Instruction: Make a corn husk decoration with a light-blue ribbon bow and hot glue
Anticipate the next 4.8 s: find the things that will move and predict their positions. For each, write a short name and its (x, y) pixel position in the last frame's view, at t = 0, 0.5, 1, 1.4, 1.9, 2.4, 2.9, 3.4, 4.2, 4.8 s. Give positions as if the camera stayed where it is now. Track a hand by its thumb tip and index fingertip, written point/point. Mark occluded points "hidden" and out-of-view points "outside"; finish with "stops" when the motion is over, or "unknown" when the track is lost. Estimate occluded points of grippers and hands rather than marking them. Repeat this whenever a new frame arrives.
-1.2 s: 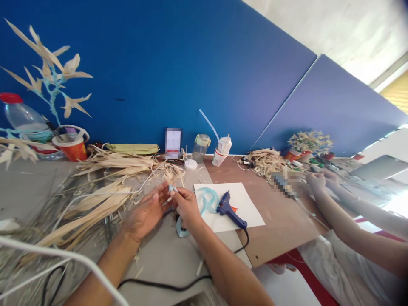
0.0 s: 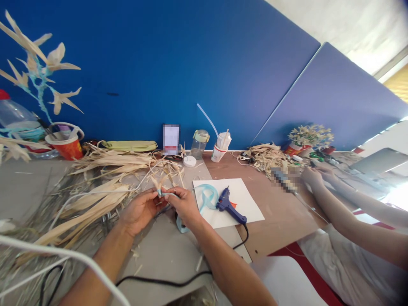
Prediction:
small corn husk flower on a stem: (159, 186) (157, 186) (160, 187) (161, 191) (166, 185) (161, 193) (161, 196) (165, 189) (157, 189) (156, 186)
light-blue ribbon: (180, 225) (179, 225) (199, 213) (199, 213) (180, 224) (180, 225) (183, 228) (182, 226) (181, 228) (179, 228)
left hand: (159, 193)/(161, 188) (160, 190)/(157, 188) (166, 193)/(164, 188) (170, 195)/(166, 193) (166, 193)/(171, 189) (164, 197)/(163, 194) (166, 201)/(167, 199) (159, 189)/(165, 187) (161, 194)/(162, 196) (159, 194)/(164, 193)
right hand: (165, 196)/(163, 196) (165, 195)/(167, 198) (164, 201)/(160, 203) (162, 202)/(160, 201) (167, 196)/(171, 196) (164, 200)/(168, 201) (162, 206)/(167, 208) (164, 199)/(168, 201) (163, 207)/(170, 209) (166, 195)/(166, 206)

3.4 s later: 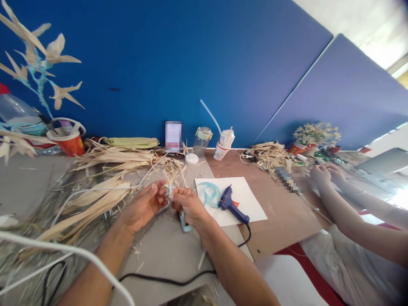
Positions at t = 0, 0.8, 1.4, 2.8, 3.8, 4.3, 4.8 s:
small corn husk flower on a stem: (168, 186) (159, 186) (158, 183) (150, 178) (154, 178) (160, 182) (160, 180)
light-blue ribbon: (184, 224) (183, 226) (182, 226) (182, 224) (184, 222) (176, 226) (183, 226)
left hand: (161, 186)/(167, 184) (163, 191)/(164, 194) (162, 192)/(166, 190) (156, 181)/(156, 181) (158, 182)/(159, 183) (164, 185)/(163, 187) (165, 183)/(162, 184)
right hand: (167, 196)/(171, 199) (165, 204)/(172, 207) (169, 192)/(168, 203) (164, 203)/(162, 190) (174, 191)/(172, 193) (165, 199)/(167, 186) (171, 189)/(170, 199)

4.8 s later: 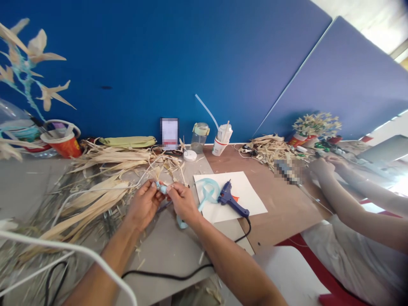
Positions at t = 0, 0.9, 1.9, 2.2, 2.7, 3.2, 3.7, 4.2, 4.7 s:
blue hot glue gun: (229, 198) (229, 198) (229, 198) (229, 200) (230, 197) (232, 190) (221, 189) (177, 198) (176, 198)
left hand: (162, 181)/(159, 183) (166, 187)/(163, 183) (159, 188)/(156, 180) (159, 189)/(156, 181) (159, 186)/(154, 183) stops
right hand: (168, 187)/(168, 197) (166, 191)/(169, 201) (239, 199)/(238, 192) (240, 210)/(242, 200) (245, 207)/(240, 204) (244, 201)/(239, 199) (214, 201)/(213, 202) (177, 209)/(178, 202) (177, 207)/(178, 205)

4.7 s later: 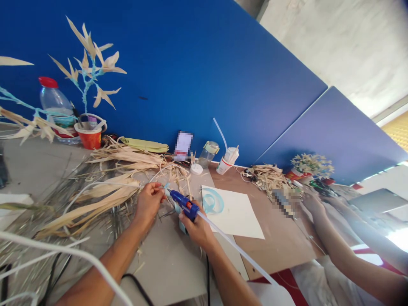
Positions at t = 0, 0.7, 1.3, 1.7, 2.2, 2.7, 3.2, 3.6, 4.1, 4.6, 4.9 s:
small corn husk flower on a stem: (166, 184) (166, 184) (166, 183) (168, 184) (172, 185) (175, 188) (184, 189) (176, 193) (176, 195) (170, 192) (170, 193)
light-blue ribbon: (182, 226) (182, 225) (185, 229) (186, 230) (190, 232) (203, 218) (190, 233) (193, 235) (196, 237) (195, 236) (207, 209)
blue hot glue gun: (185, 205) (184, 205) (228, 212) (234, 218) stops
left hand: (166, 189)/(162, 185) (167, 188)/(162, 185) (166, 188)/(161, 185) (169, 188)/(163, 185) (171, 189)/(167, 185) (169, 193)/(173, 190) (173, 190)/(175, 181) (178, 196)/(180, 199) (176, 198)/(181, 202) (170, 192)/(171, 191) (172, 192)/(171, 197)
right hand: (182, 215)/(183, 212) (183, 214)/(183, 215) (230, 220)/(230, 210) (243, 214)/(243, 207) (170, 196)/(170, 199) (173, 193)/(173, 199) (184, 188)/(187, 198) (170, 202)/(175, 209) (168, 210)/(170, 212) (168, 205)/(172, 211) (171, 204)/(174, 212)

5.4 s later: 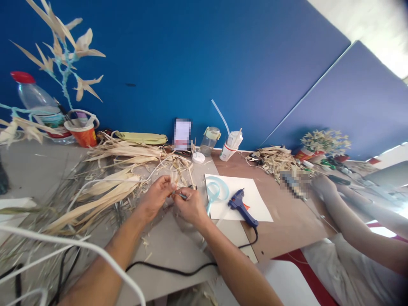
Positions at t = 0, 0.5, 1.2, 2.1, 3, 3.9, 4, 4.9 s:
small corn husk flower on a stem: (174, 184) (176, 181) (172, 184) (171, 182) (170, 178) (170, 181) stops
light-blue ribbon: (208, 207) (193, 216) (209, 205) (209, 200) (210, 202) stops
left hand: (178, 184)/(176, 180) (175, 189)/(179, 190) (176, 184)/(172, 186) (176, 183)/(173, 181) (175, 183)/(173, 184) (175, 183)/(167, 181) (175, 183)/(167, 179) (178, 187)/(176, 187)
right hand: (175, 196)/(175, 203) (175, 195)/(175, 199) (172, 192)/(174, 198) (179, 185)/(180, 196) (177, 192)/(178, 199) (173, 194)/(172, 198) (173, 195)/(172, 198) (180, 193)/(176, 194)

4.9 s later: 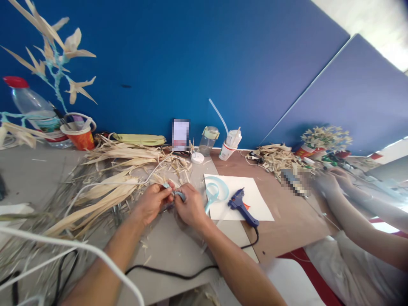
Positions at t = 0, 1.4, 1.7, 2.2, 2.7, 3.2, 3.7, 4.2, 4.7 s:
light-blue ribbon: (208, 206) (184, 216) (185, 219) (184, 222) (184, 222) (186, 222) (194, 221) (196, 213) (194, 204)
left hand: (176, 189)/(175, 188) (173, 185)/(175, 179) (171, 183)/(171, 183) (173, 184)/(168, 186) (174, 183)/(168, 181) (175, 186)/(174, 191) (175, 186)/(174, 191) (173, 185)/(172, 189) (172, 184)/(170, 187)
right hand: (179, 194)/(175, 196) (175, 193)/(176, 194) (174, 193)/(177, 196) (173, 199)/(176, 203) (172, 199)/(172, 202) (174, 193)/(174, 201) (179, 183)/(181, 205) (180, 189)/(180, 188) (197, 178)/(196, 171)

